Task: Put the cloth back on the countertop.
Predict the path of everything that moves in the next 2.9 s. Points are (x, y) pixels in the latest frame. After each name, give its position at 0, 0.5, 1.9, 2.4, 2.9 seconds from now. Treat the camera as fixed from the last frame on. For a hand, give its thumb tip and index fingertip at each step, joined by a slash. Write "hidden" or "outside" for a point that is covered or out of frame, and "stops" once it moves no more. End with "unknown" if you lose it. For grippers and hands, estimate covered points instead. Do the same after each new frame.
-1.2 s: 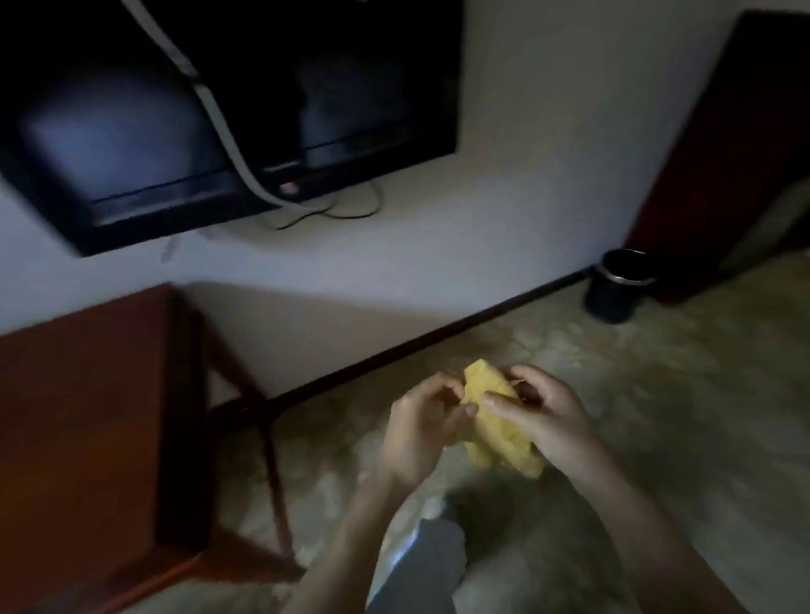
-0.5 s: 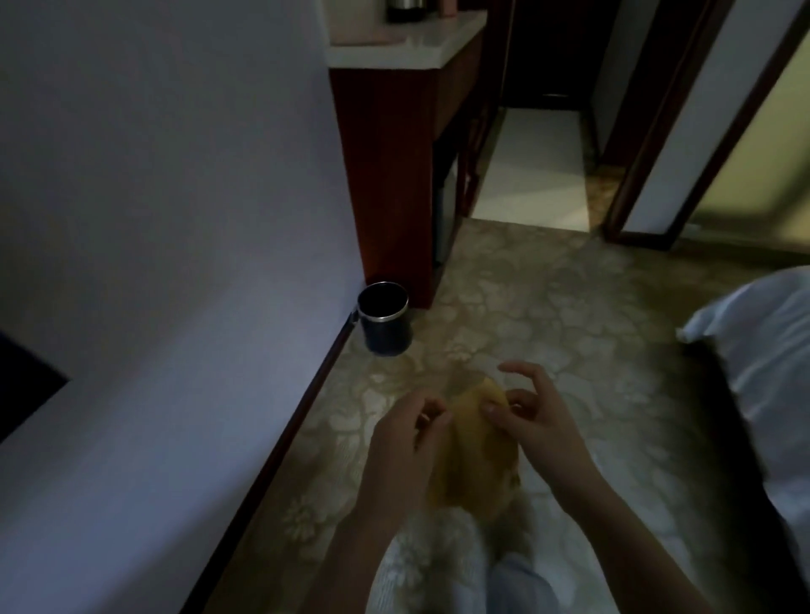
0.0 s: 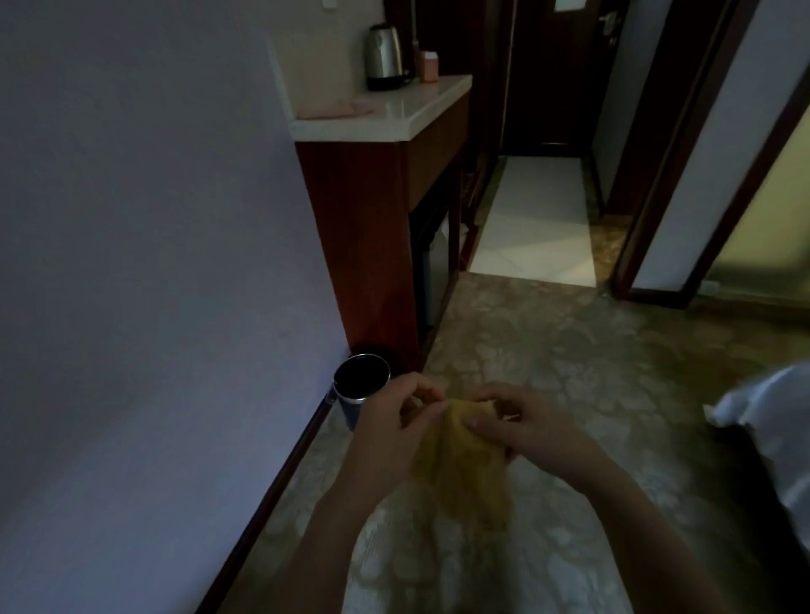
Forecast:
yellow cloth: (464, 461) (499, 304) (482, 148) (438, 95) (405, 95)
left hand: (439, 403)/(448, 401) (503, 282)/(498, 302) (472, 148)/(472, 153) (428, 87)/(418, 93) (393, 101)/(398, 89)
right hand: (464, 417)/(459, 408) (510, 280)/(513, 285) (479, 136)/(472, 128) (432, 83)/(433, 80) (406, 88)/(399, 85)

